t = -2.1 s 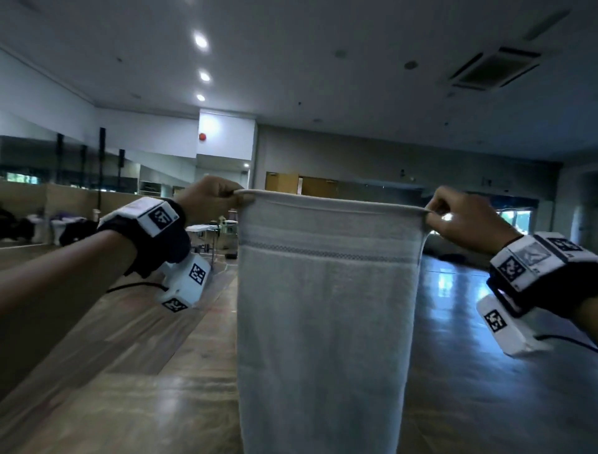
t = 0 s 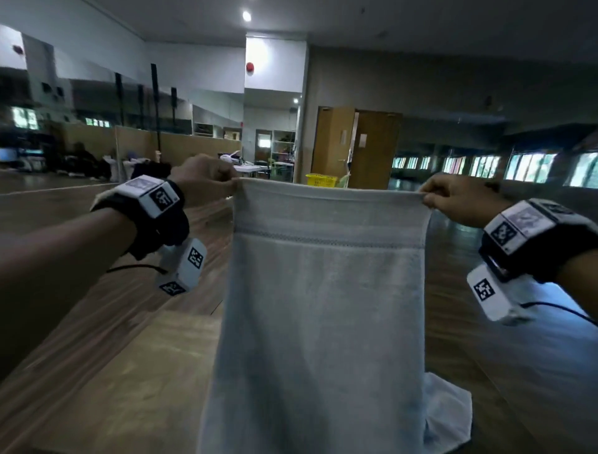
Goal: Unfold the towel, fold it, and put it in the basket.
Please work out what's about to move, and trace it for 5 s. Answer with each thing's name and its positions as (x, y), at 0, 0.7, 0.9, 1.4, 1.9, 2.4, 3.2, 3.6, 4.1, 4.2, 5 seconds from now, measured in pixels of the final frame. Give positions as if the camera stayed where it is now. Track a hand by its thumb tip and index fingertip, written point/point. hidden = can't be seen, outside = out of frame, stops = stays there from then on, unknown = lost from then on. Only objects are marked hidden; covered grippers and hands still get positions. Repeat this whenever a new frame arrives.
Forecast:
white towel with checkered stripe: (322, 323) (306, 434) (304, 429) (311, 417) (309, 419) (307, 424) (304, 429) (304, 427) (305, 419) (306, 417) outside
left hand: (240, 180)/(240, 185) (232, 394)/(233, 393) (227, 444)/(227, 449) (239, 412)/(245, 416) (238, 417)/(241, 414) (222, 453)/(228, 451) outside outside/(229, 453) (231, 436)/(233, 430) (233, 430)/(236, 421) (216, 358)/(212, 361)
right hand: (423, 197)/(417, 198) (384, 406)/(376, 405) outside (377, 437)/(368, 436) (396, 427)/(389, 420) outside outside outside outside outside (480, 404)/(478, 416)

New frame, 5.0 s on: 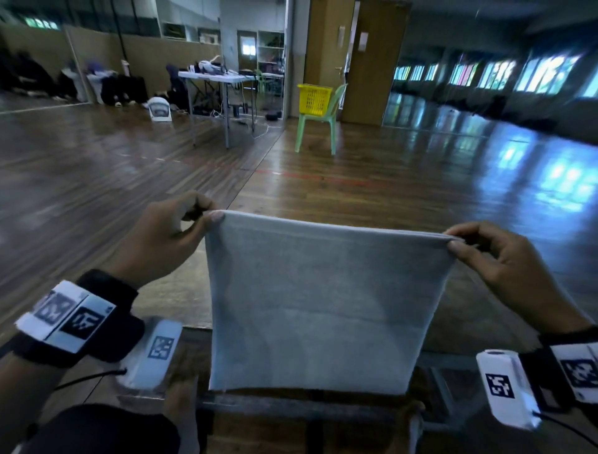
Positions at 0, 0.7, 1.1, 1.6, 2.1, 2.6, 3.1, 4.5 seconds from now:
white towel with checkered stripe: (320, 304) (305, 287) (303, 319) (306, 300) (305, 299) (304, 301) (302, 311) (307, 331)
left hand: (219, 214)/(216, 221) (236, 227)/(238, 223) (231, 328)/(237, 324) (242, 301)/(246, 299) (238, 312)/(241, 308) (241, 334)/(244, 314) (236, 328)/(236, 321) (274, 295)/(277, 296)
right hand: (447, 246)/(443, 248) (390, 243)/(382, 239) (374, 339)/(366, 334) (367, 315)/(363, 311) (377, 326)/(372, 320) (373, 351)/(367, 327) (375, 346)/(368, 334) (337, 300)/(336, 302)

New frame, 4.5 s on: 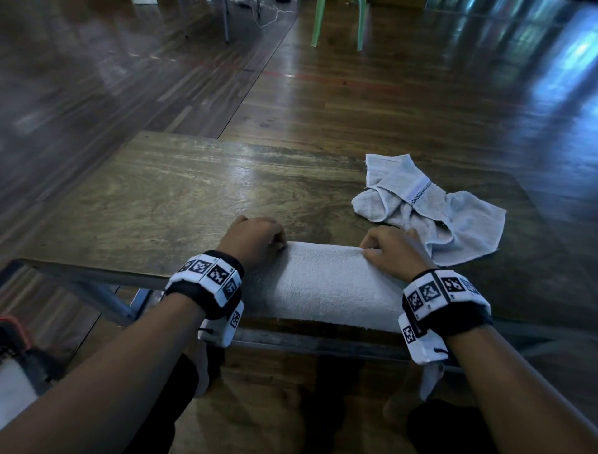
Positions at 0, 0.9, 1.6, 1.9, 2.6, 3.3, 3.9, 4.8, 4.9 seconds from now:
white towel with checkered stripe: (322, 284) (321, 281) (322, 264) (300, 261) (287, 255) (335, 253) (305, 264) (289, 260) (290, 260)
left hand: (281, 238)/(284, 239) (323, 276)/(317, 252) (271, 247)/(272, 220) (249, 233)/(251, 213) (363, 336)/(370, 291) (387, 297)/(380, 291) (289, 281)/(278, 289) (241, 245)/(235, 249) (242, 244)/(237, 246)
right hand: (364, 246)/(362, 248) (337, 273)/(336, 251) (375, 258)/(383, 234) (361, 271)/(357, 251) (379, 250)/(379, 240) (434, 220)/(424, 223) (349, 213)/(341, 204) (286, 206)/(284, 203) (289, 208)/(288, 209)

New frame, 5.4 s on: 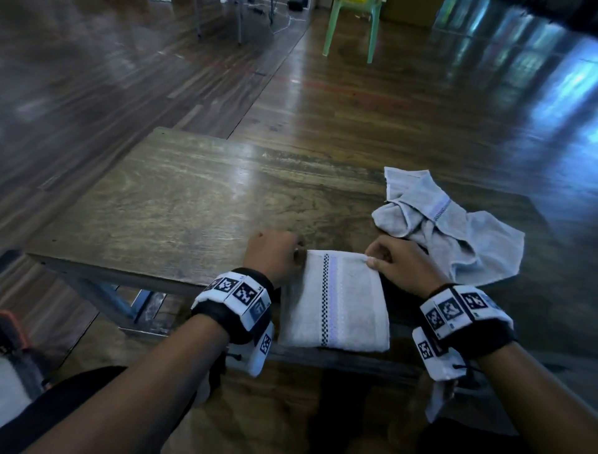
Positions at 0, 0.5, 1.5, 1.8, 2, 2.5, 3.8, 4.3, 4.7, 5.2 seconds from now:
white towel with checkered stripe: (335, 300) (333, 302) (336, 297) (332, 297) (333, 297) (335, 300) hidden outside outside outside
left hand: (301, 252)/(303, 245) (311, 253)/(310, 254) (331, 280)/(319, 247) (300, 261)/(289, 240) (283, 257)/(279, 261) (296, 273)/(282, 286) outside/(19, 199) outside outside outside
right hand: (368, 260)/(370, 258) (366, 260)/(366, 258) (345, 280)/(358, 253) (360, 271)/(370, 246) (373, 271)/(374, 267) (367, 279)/(375, 295) (368, 163)/(318, 200) outside outside outside

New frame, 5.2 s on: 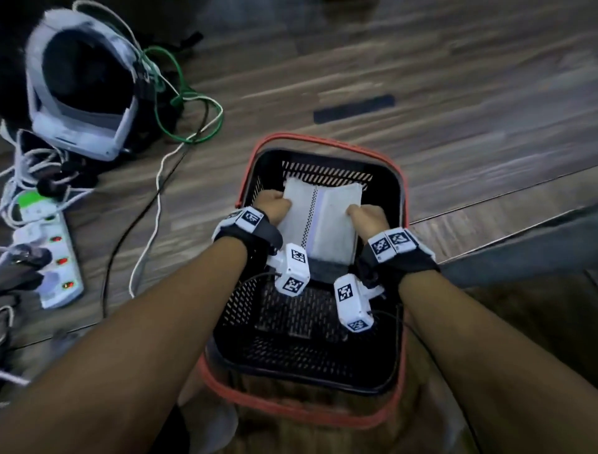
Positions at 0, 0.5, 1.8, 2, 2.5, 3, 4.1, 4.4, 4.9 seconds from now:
white towel with checkered stripe: (318, 223) (317, 224) outside outside hidden hidden hidden hidden hidden
left hand: (286, 205)/(293, 205) (290, 204)/(280, 187) (583, 266)/(472, 190) unknown
right hand: (350, 211)/(345, 222) (345, 207)/(364, 187) outside unknown

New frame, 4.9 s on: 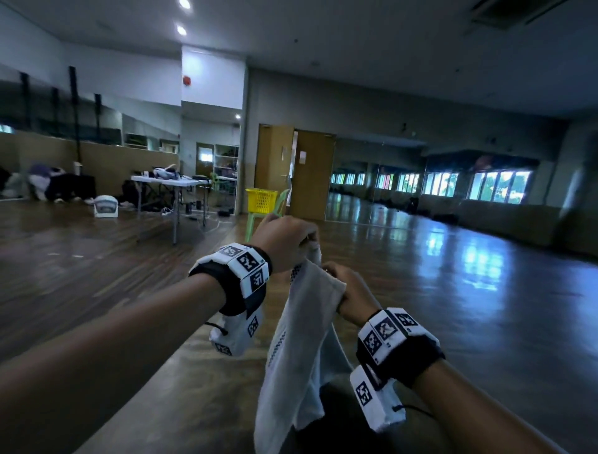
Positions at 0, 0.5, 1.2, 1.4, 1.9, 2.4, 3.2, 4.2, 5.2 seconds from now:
white towel with checkered stripe: (301, 351) (258, 325) (323, 321) (304, 314) (263, 324) (285, 314) (274, 304) (247, 277) (230, 394)
left hand: (314, 239)/(313, 245) (283, 197)/(281, 199) (245, 235)/(239, 238) (269, 181)/(265, 189) (282, 182)/(277, 188) (269, 220)/(263, 231) (218, 208)/(208, 214) (144, 111)/(139, 114) (177, 355)/(176, 359)
right hand: (317, 287)/(311, 275) (293, 226)/(301, 226) (331, 232)/(339, 227) (316, 249)/(319, 241) (291, 221)/(287, 221) (306, 214)/(309, 209) (367, 149)/(370, 149) (378, 141)/(374, 137) (310, 347)/(304, 346)

